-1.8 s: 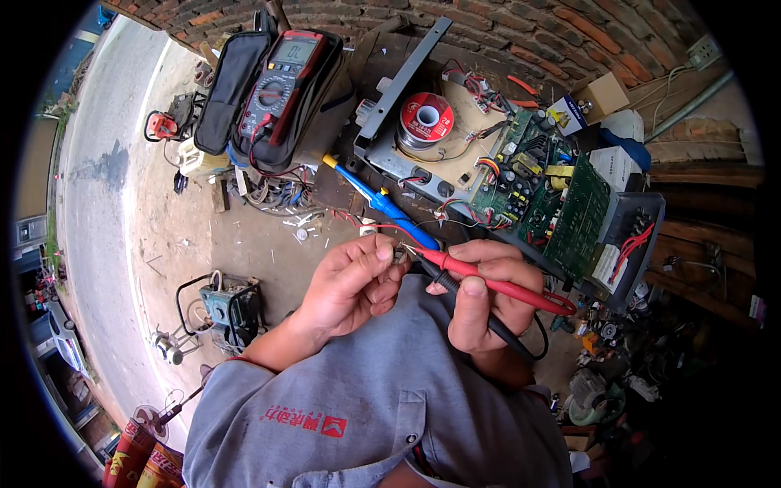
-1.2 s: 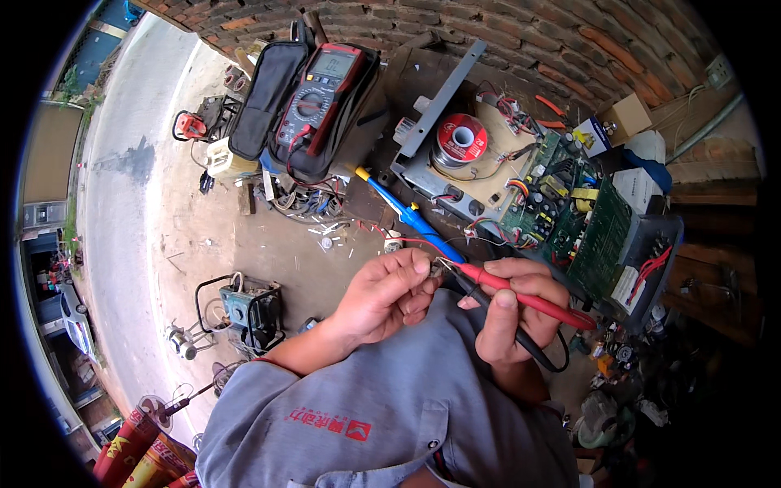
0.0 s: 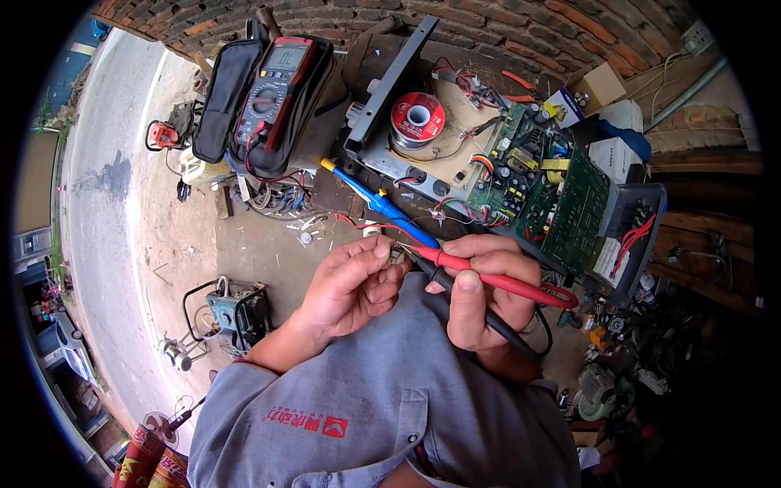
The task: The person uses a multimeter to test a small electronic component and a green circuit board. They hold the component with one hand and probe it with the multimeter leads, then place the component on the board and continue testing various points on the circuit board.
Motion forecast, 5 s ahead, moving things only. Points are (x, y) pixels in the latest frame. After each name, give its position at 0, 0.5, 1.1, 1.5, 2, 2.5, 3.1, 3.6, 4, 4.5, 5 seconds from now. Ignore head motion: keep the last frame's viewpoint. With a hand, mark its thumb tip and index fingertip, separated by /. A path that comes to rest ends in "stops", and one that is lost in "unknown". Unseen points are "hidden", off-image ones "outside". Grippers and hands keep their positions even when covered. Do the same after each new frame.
red multimeter probe: (488, 276) (484, 275) (485, 275) (485, 275) (501, 261) (494, 250) (495, 250) (499, 250) (494, 251) stops
black multimeter probe: (473, 305) (468, 303) (469, 304) (470, 304) (486, 290) (480, 283) (479, 282) (486, 281) (480, 283) stops
left hand: (381, 245)/(411, 238) (376, 241)/(397, 250) (368, 242)/(398, 245) (373, 243)/(398, 247) (372, 253)/(387, 244) (377, 260)/(383, 246) stops
right hand: (458, 276)/(484, 256) (452, 275)/(474, 255) (451, 275)/(476, 253) (451, 273)/(477, 255) (492, 264)/(504, 242) (491, 255)/(495, 230) (492, 254)/(492, 230) (496, 250)/(501, 230) (490, 258)/(492, 231) stops

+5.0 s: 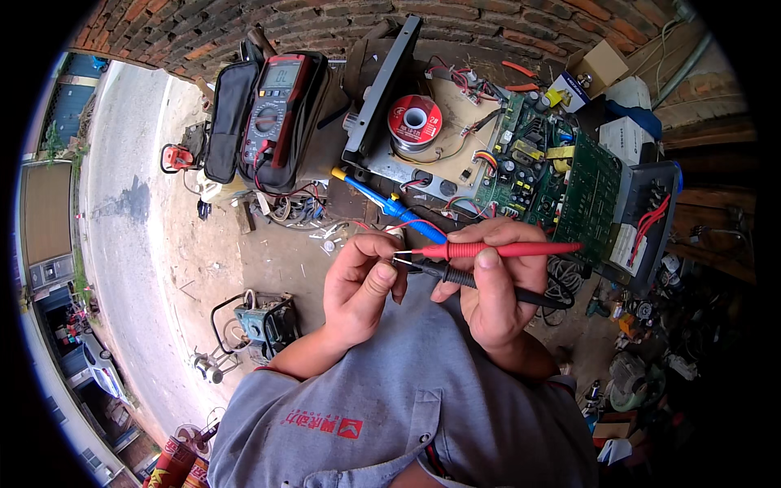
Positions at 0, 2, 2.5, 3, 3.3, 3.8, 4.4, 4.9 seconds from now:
red multimeter probe: (495, 249) (497, 268) (495, 271) (493, 268) (493, 266) (501, 268) (498, 275) (496, 273)
black multimeter probe: (483, 283) (482, 300) (480, 302) (478, 300) (478, 299) (483, 300) (481, 308) (480, 306)
right hand: (493, 254)/(491, 228) (494, 271)/(503, 248) (488, 275)/(497, 251) (488, 273)/(496, 249) (486, 271)/(492, 249) (483, 273)/(497, 248) (465, 277)/(483, 256) (461, 274)/(478, 253)

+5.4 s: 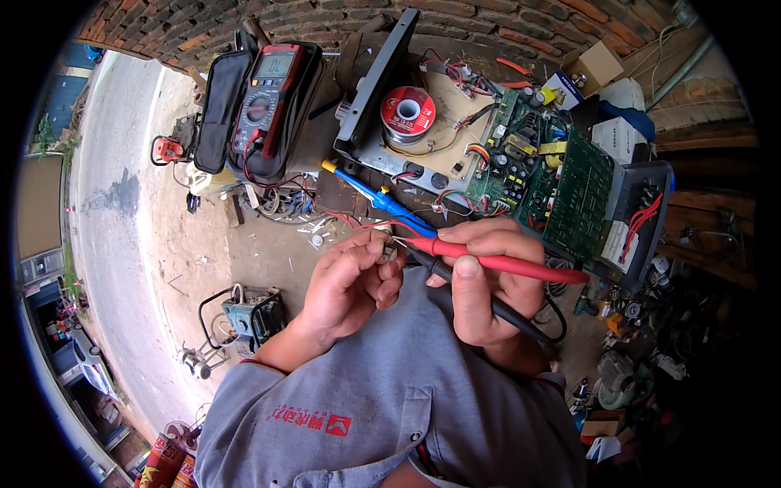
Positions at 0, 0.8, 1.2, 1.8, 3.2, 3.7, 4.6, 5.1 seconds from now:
small electronic component: (389, 251) (390, 253) (389, 253) (391, 256) (388, 255) (388, 253) (386, 256) (320, 232)
red multimeter probe: (494, 260) (494, 263) (491, 262) (494, 266) (497, 258) (495, 255) (490, 259) (438, 321)
black multimeter probe: (478, 295) (475, 296) (474, 296) (475, 299) (481, 291) (485, 291) (477, 292) (419, 332)
left hand: (375, 244)/(390, 247) (372, 241)/(393, 245) (376, 245)/(386, 254) (375, 247)/(393, 252) (378, 266)/(386, 248) (382, 262)/(388, 247) (383, 263)/(387, 251) (317, 239)/(329, 236)
right hand: (458, 263)/(476, 240) (458, 262)/(475, 241) (456, 263)/(475, 243) (456, 265)/(475, 247) (482, 260)/(495, 239) (480, 259)/(490, 236) (473, 262)/(484, 241) (428, 328)/(448, 307)

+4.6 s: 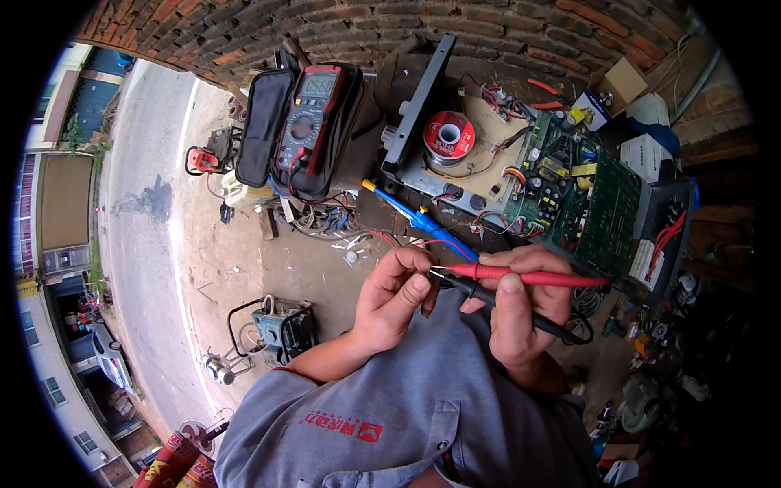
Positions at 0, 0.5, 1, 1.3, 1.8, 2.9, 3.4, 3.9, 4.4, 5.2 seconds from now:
small electronic component: (430, 273) (365, 249) (326, 232) (401, 211) (454, 225) (483, 185) (483, 185) hidden hidden hidden
red multimeter probe: (525, 277) (475, 335) (408, 258) (445, 284) (533, 349) (527, 312) (443, 296) (510, 269) (270, 271) (184, 443)
black multimeter probe: (512, 307) (457, 344) (401, 277) (438, 301) (517, 364) (527, 336) (541, 373) (610, 321) (587, 319) (559, 355)
left hand: (425, 280)/(428, 268) (360, 255)/(371, 252) (328, 234)/(341, 240) (403, 217)/(401, 216) (445, 232)/(443, 222) (488, 309)/(495, 282) (447, 274)/(454, 261) (531, 275)/(519, 237) (256, 297)/(258, 249) (182, 450)/(184, 445)
right hand: (510, 279)/(520, 260) (466, 340)/(485, 321) (405, 261)/(406, 251) (447, 284)/(451, 272) (533, 355)/(537, 340) (509, 311)/(515, 300) (539, 354)/(543, 344) (591, 316)/(608, 304) (563, 323)/(585, 310) (537, 376)/(567, 354)

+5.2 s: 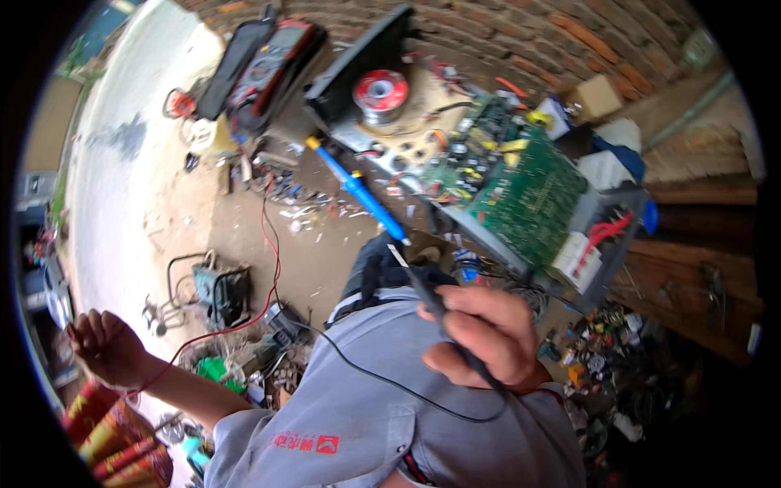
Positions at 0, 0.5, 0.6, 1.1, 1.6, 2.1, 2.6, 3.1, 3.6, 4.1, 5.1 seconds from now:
red multimeter probe: (81, 345) (463, 186) (494, 193) (464, 180) (454, 182) (455, 186) (452, 189) (452, 188) (453, 189) (454, 209) (450, 173)
black multimeter probe: (448, 323) (592, 308) (574, 303) (538, 281) (537, 280) (539, 276) (538, 278) (537, 277) (539, 277) (547, 288) (535, 275)
left hand: (77, 352)/(80, 348) (498, 218)/(479, 177) (533, 215)/(515, 184) (507, 193)/(485, 186) (487, 191)/(480, 187) (492, 195)/(478, 190) (488, 196)/(483, 187) (490, 196)/(483, 186) (492, 199)/(487, 186) (503, 208)/(503, 195) (487, 181)/(485, 183)
right hand: (422, 347)/(454, 320) (576, 298)/(594, 275) (560, 298)/(578, 275) (517, 272)/(539, 256) (514, 270)/(539, 253) (521, 263)/(540, 249) (520, 262)/(539, 249) (520, 258)/(538, 247) (523, 254)/(538, 246) (534, 263)/(543, 254) (519, 253)/(537, 243)

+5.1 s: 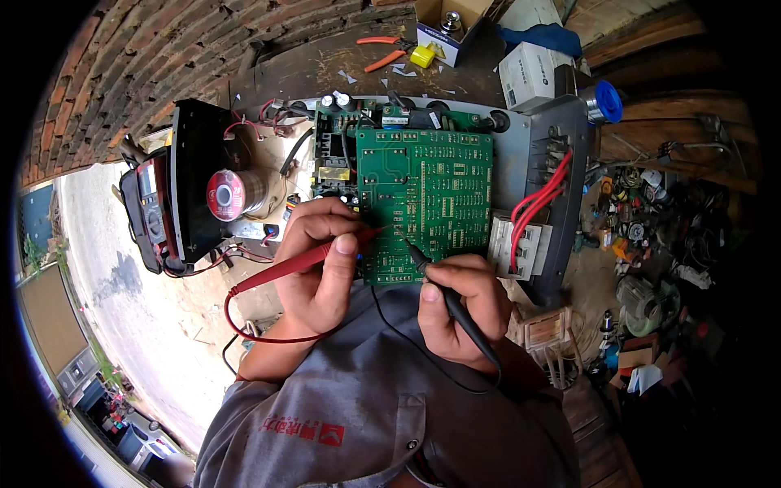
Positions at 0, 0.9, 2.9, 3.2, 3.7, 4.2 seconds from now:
red multimeter probe: (305, 259) (303, 231) (302, 223) (297, 230) (299, 235) hidden
left hand: (347, 236)/(352, 230) (357, 214)/(358, 219) (365, 215)/(361, 214) (359, 216)/(356, 218) (359, 222)/(355, 224) unknown

